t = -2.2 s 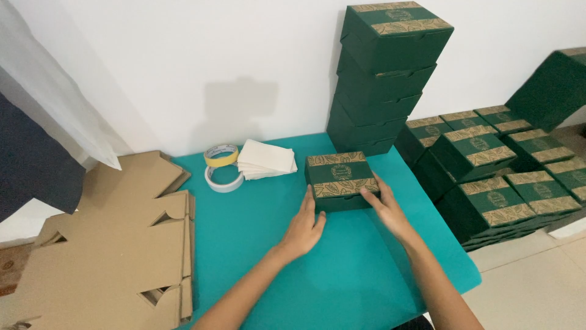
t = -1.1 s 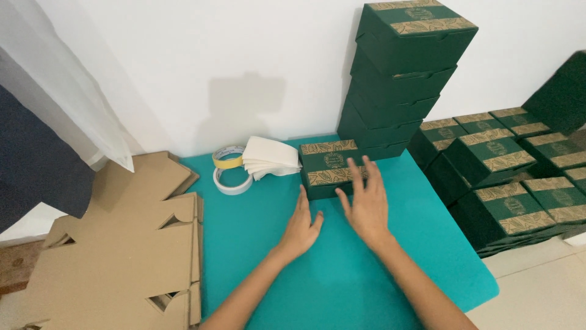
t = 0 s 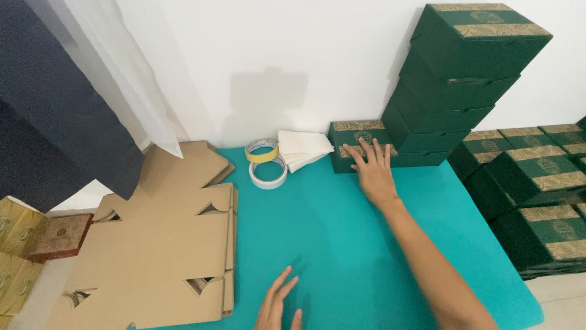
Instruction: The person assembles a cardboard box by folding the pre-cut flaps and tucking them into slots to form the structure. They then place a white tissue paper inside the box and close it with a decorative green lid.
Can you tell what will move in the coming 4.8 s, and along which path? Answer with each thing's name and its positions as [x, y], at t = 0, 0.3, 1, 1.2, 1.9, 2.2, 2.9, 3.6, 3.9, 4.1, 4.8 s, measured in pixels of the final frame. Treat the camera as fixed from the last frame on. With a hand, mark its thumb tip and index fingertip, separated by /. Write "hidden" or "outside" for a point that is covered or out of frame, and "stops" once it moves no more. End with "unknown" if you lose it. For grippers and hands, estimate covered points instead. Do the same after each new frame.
die-cut cardboard box blank, brown and green: [154, 234] [154, 234] [154, 234] [154, 234] [154, 234] [156, 242] [163, 232] [221, 256] [308, 274] [324, 281] [329, 286]
left hand: [299, 304]/[296, 276] [296, 302]/[295, 277] [302, 329]/[310, 313] outside/[290, 324] outside outside [136, 304]/[141, 296] outside/[189, 323] outside outside [303, 290]/[299, 303]
right hand: [355, 165]/[346, 145] [355, 163]/[347, 144] [348, 165]/[344, 144] [273, 211]/[280, 203] outside/[175, 283] [175, 306]/[170, 290] [227, 208]/[233, 204] [279, 227]/[275, 207] [365, 262]/[368, 243] [379, 279]/[386, 252] outside

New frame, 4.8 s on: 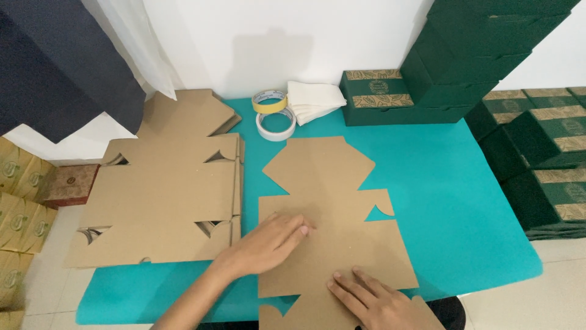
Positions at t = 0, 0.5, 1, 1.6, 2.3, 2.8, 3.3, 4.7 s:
die-cut cardboard box blank, brown and green: [333, 234] [324, 193] [325, 182] [327, 185] [326, 187] [325, 187] [334, 194] [331, 217]
left hand: [309, 233]/[304, 246] [288, 195]/[293, 197] [322, 247]/[317, 216] [322, 249]/[319, 220] [309, 261]/[300, 221] [305, 244]/[298, 218] [304, 240]/[303, 214] [312, 296]/[318, 281]
right hand: [353, 322]/[332, 285] [347, 189]/[350, 176] [333, 159]/[328, 138] [330, 197]/[327, 176] [348, 250]/[351, 213] [349, 190]/[352, 177] [346, 186]/[359, 154] [366, 299]/[342, 277]

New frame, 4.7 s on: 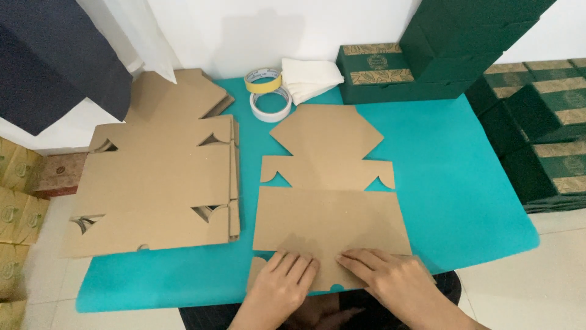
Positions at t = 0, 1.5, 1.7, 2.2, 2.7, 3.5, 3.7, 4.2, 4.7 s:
die-cut cardboard box blank, brown and green: [328, 197] [328, 185] [327, 185] [327, 185] [331, 183] [352, 201] [345, 203] [336, 206] [331, 214]
left hand: [310, 276]/[315, 261] [307, 263]/[319, 245] [308, 272]/[316, 245] [303, 268]/[314, 245] [310, 263]/[321, 240] [329, 258]/[311, 216] [355, 294]/[355, 255] [294, 260]/[306, 248] [296, 299]/[317, 244]
right hand: [363, 277]/[340, 257] [352, 234]/[349, 221] [321, 273]/[316, 245] [365, 267]/[360, 241] [375, 178]/[378, 159] [367, 271]/[373, 239] [369, 281]/[367, 247] outside/[358, 264] [370, 317]/[353, 273]

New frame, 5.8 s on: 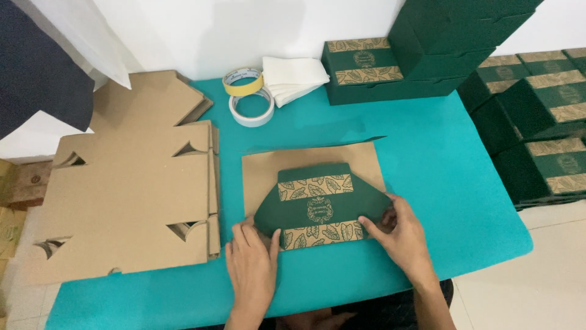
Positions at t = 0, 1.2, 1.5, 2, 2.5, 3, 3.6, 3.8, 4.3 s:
die-cut cardboard box blank, brown and green: [316, 194] [316, 196] [315, 195] [310, 183] [318, 211] [319, 207] [311, 191] stops
left hand: [279, 231]/[256, 229] [284, 265]/[305, 242] [289, 263]/[301, 245] [302, 235]/[305, 231] [310, 315]/[307, 306] [301, 328]/[308, 305] [306, 277]/[300, 269] [303, 277]/[304, 267] [306, 290]/[315, 277]
right hand: [363, 221]/[382, 201] [354, 233]/[390, 200] [376, 221]/[396, 189] [329, 187]/[331, 145] [374, 286]/[365, 281] [350, 315]/[340, 296] [346, 274]/[347, 266] [344, 270]/[350, 252] [333, 290]/[324, 280]

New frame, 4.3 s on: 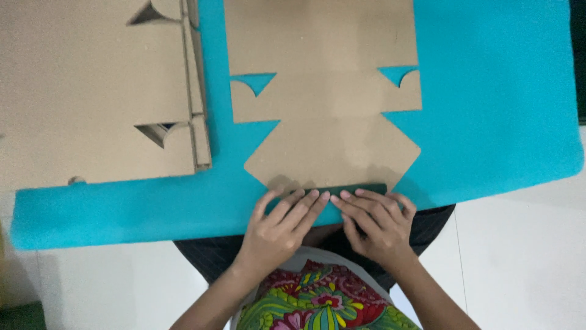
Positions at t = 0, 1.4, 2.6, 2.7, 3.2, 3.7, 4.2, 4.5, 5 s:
die-cut cardboard box blank, brown and green: [326, 92] [392, 126] [373, 111] [374, 110] [371, 111] [370, 114] [380, 119] [376, 119] [375, 118]
left hand: [315, 209]/[326, 196] [342, 249]/[343, 250] [282, 167]/[274, 157] [281, 173]/[286, 157] [274, 190]/[296, 166] [277, 185]/[291, 167] [273, 106]/[263, 81] [266, 95]/[258, 59] [267, 98]/[259, 60]
right hand: [345, 210]/[335, 199] [370, 239]/[365, 206] [323, 165]/[334, 125] [320, 163]/[335, 116] [314, 167]/[342, 118] [358, 159]/[369, 136] [319, 89]/[328, 45] [320, 92]/[327, 42] [318, 88]/[322, 50]

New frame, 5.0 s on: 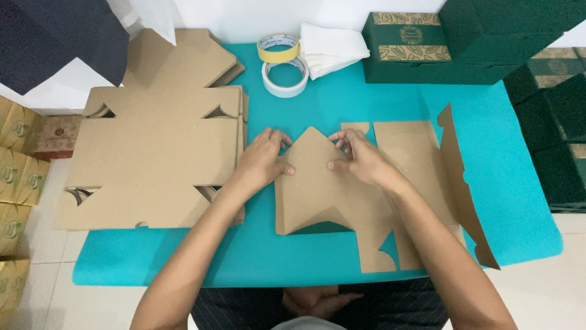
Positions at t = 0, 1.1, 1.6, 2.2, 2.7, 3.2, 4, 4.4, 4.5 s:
die-cut cardboard box blank, brown and green: [375, 192] [376, 194] [373, 193] [374, 193] [352, 184] [348, 184] [348, 185] [353, 181] [353, 180]
left hand: [291, 172]/[288, 145] [294, 172]/[305, 159] [283, 177]/[291, 156] [270, 176]/[269, 143] [326, 257]/[323, 231] [340, 270]/[331, 238] [337, 285]/[335, 239] [349, 261]/[337, 226] [349, 257]/[339, 221]
right hand: [330, 168]/[333, 141] [334, 168]/[317, 161] [352, 173]/[336, 163] [354, 167]/[340, 154] [363, 247]/[360, 211] [352, 272]/[357, 218] [357, 281]/[361, 218] [363, 231]/[360, 216] [363, 222]/[362, 215]

